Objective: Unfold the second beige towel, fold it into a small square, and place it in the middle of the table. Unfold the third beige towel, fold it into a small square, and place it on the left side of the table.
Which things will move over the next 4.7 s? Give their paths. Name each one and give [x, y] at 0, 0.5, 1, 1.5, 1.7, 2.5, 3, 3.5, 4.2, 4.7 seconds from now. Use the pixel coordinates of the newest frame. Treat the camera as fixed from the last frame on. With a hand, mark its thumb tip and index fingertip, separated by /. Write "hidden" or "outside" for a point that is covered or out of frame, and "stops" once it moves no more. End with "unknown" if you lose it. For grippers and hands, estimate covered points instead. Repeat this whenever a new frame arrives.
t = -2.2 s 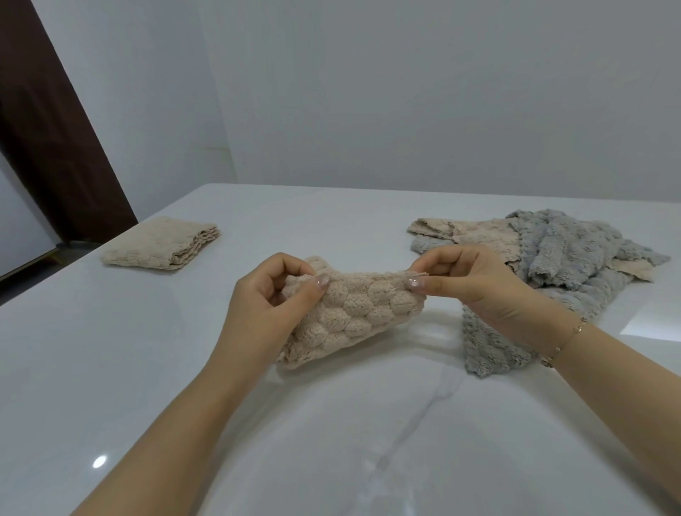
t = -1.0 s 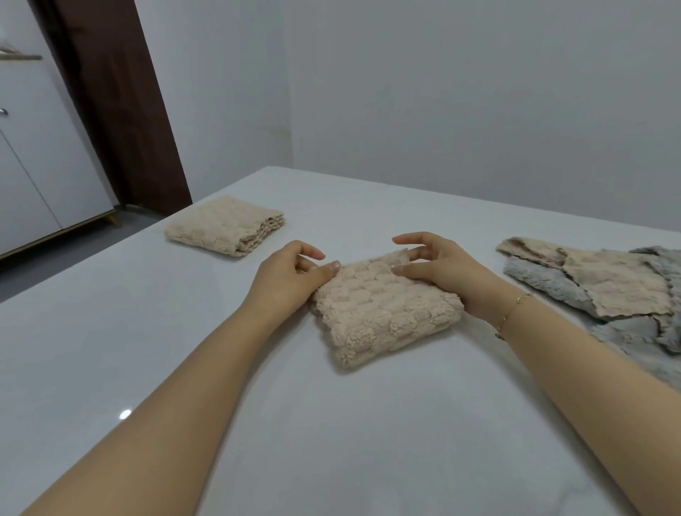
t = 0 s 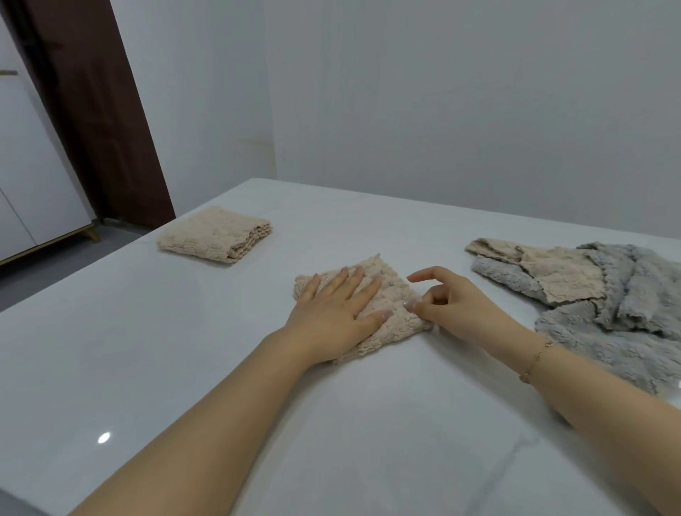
beige textured towel: [367, 305] [360, 307] [376, 261] [389, 223] [387, 215] stops
bunch of gray towels: [628, 317] [628, 317] [628, 317] [628, 317] [628, 317] [628, 317] [628, 317] [583, 342] [591, 349] [593, 349]
left hand: [386, 311]/[381, 273] [314, 273]/[314, 252] [312, 264]/[312, 248] [342, 240]/[338, 229] [340, 236]/[336, 229] [337, 241]/[332, 237] [387, 287]/[399, 263] [541, 274]/[540, 255] [584, 300]/[573, 274] [561, 269]/[570, 270]
right hand: [406, 302]/[406, 281] [365, 306]/[350, 266] [342, 286]/[342, 253] [352, 234]/[362, 214] [353, 223]/[361, 206] [370, 231]/[374, 208] [481, 279]/[466, 251] [587, 259]/[571, 241] [589, 296]/[575, 260] [604, 293]/[590, 257]

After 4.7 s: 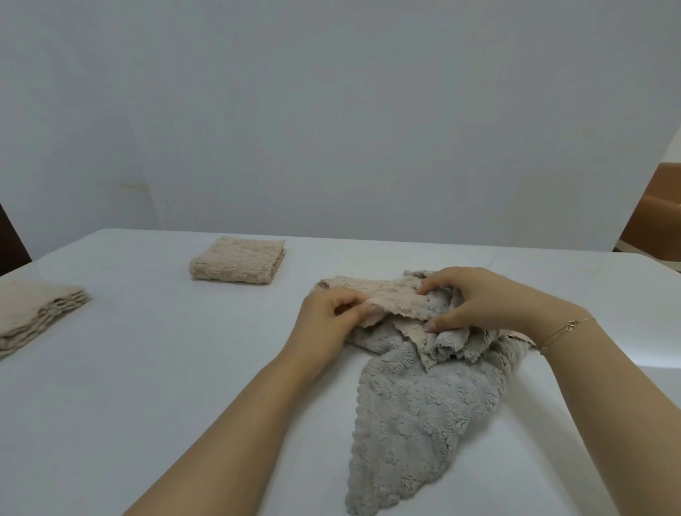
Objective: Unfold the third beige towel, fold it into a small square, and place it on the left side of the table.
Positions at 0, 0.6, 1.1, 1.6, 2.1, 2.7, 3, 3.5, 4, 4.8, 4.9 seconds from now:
beige textured towel: [388, 301] [345, 276] [279, 339] [256, 393] [265, 384] [250, 402] [246, 409] [233, 425] [241, 425] [214, 341] [214, 313]
gray textured towel: [375, 338] [375, 338] [375, 338] [314, 311] [383, 321] [377, 328] stops
bunch of gray towels: [447, 372] [430, 373] [434, 371] [436, 357] [496, 365] [483, 361] stops
left hand: [378, 308]/[384, 308] [267, 191]/[280, 199] [166, 260]/[180, 268] [237, 361]/[213, 333] [236, 375]/[215, 343] [195, 369]/[172, 400] [174, 422]/[174, 387] [99, 352]/[84, 321] [87, 324]/[104, 330] outside/[49, 224] [2, 173]/[58, 186]
right hand: [420, 326]/[411, 288] [408, 310]/[412, 273] [364, 346]/[343, 289] [316, 331]/[306, 313] [396, 351]/[381, 329] [353, 336]/[353, 323] [233, 357]/[242, 321] [223, 386]/[255, 382] [265, 357]/[266, 355] [278, 203]/[273, 211] [296, 184]/[291, 193]

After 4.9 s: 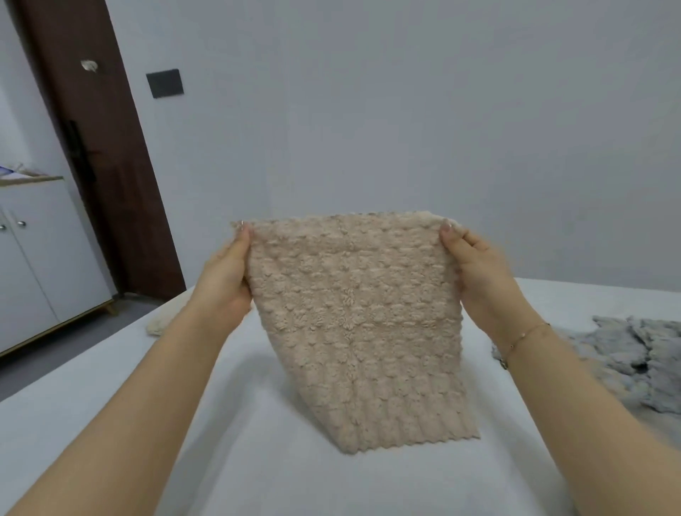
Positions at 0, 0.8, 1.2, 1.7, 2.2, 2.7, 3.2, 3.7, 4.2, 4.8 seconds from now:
beige textured towel: [360, 328] [342, 358] [337, 468] [348, 424] [353, 399] [351, 401] [351, 402] [350, 404] [352, 404] [345, 388]
left hand: [252, 223]/[271, 229] [233, 294]/[257, 301] [254, 459]/[219, 494] [268, 367]/[266, 386] [282, 349]/[272, 364] [283, 363]/[273, 364] [274, 369]/[273, 361] [272, 354]/[268, 360] [276, 361]/[279, 362] [263, 329]/[272, 338]
right hand: [438, 228]/[429, 234] [431, 275]/[421, 276] [484, 483]/[482, 465] [452, 389]/[466, 390] [434, 362]/[444, 368] [422, 368]/[432, 370] [440, 392]/[435, 385] [430, 358]/[442, 376] [425, 365]/[439, 365] [449, 336]/[446, 318]

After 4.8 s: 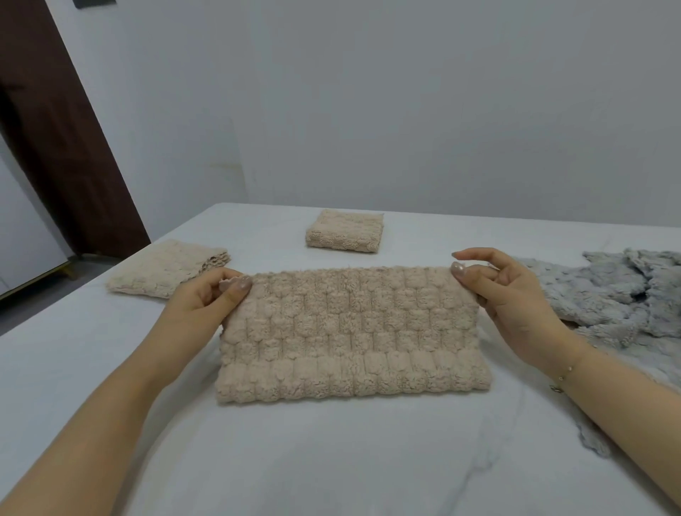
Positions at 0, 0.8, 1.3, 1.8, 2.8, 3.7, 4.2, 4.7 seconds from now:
beige textured towel: [353, 334] [348, 342] [353, 343] [347, 345] [370, 353] [359, 359] [361, 368] [361, 375]
left hand: [249, 277]/[259, 287] [342, 337]/[336, 300] [283, 331]/[281, 299] [453, 354]/[439, 342] [374, 318]/[394, 322] [377, 324]/[357, 335] [362, 351]/[337, 356] [338, 354]/[311, 365]
right hand: [466, 273]/[454, 255] [366, 341]/[364, 301] [410, 334]/[410, 295] [465, 294]/[445, 286] [451, 343]/[430, 318] [426, 318]/[429, 306] [430, 343]/[435, 316] [439, 343]/[441, 325]

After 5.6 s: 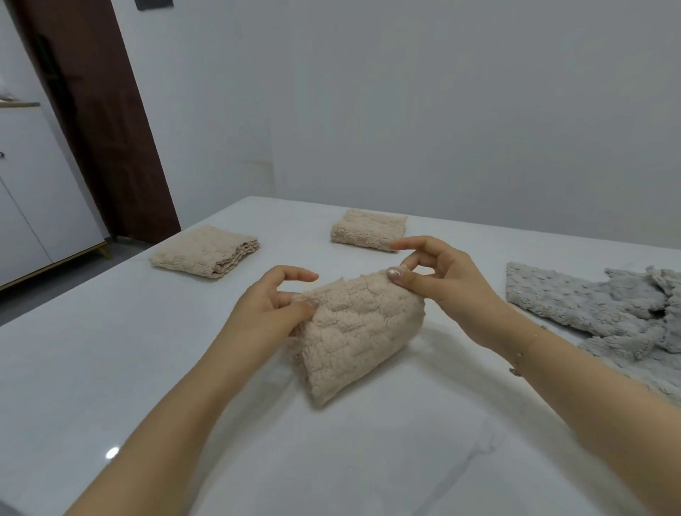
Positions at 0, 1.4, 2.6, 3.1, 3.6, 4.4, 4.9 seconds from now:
beige textured towel: [356, 333] [342, 326] [341, 324] [335, 330] [335, 323] [252, 406] [275, 403]
left hand: [316, 298]/[321, 277] [354, 305]/[355, 281] [315, 289]/[299, 263] [317, 310]/[300, 283] [263, 297]/[261, 326] [220, 364]/[215, 359] [231, 357]/[222, 333]
right hand: [389, 273]/[387, 245] [374, 302]/[376, 286] [371, 285]/[362, 261] [331, 310]/[322, 283] [368, 291]/[373, 312] [285, 463]/[281, 473] [354, 437]/[344, 443]

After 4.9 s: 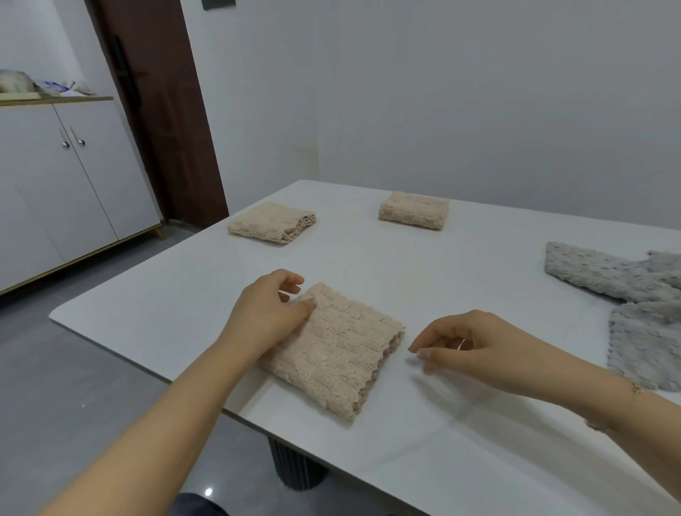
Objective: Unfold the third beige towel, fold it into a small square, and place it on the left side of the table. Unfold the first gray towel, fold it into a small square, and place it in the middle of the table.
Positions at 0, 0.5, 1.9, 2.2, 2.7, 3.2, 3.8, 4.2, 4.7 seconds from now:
gray textured towel: [601, 272] [601, 272] [545, 259] [489, 265] [452, 271] [458, 262] [472, 256] [454, 273] [445, 267]
left hand: [313, 296]/[304, 279] [454, 252]/[450, 227] [546, 223]/[538, 233] [487, 222]/[479, 237] [423, 240]/[425, 225] [463, 286]/[464, 260] [416, 215]/[429, 211] [395, 229]/[371, 222] [464, 296]/[466, 287]
right hand: [418, 350]/[410, 355] [515, 298]/[502, 282] [634, 302]/[651, 239] [578, 303]/[566, 254] [516, 272]/[496, 258] [503, 254]/[501, 261] [540, 198]/[525, 209] [518, 229]/[510, 228] [521, 281]/[521, 271]

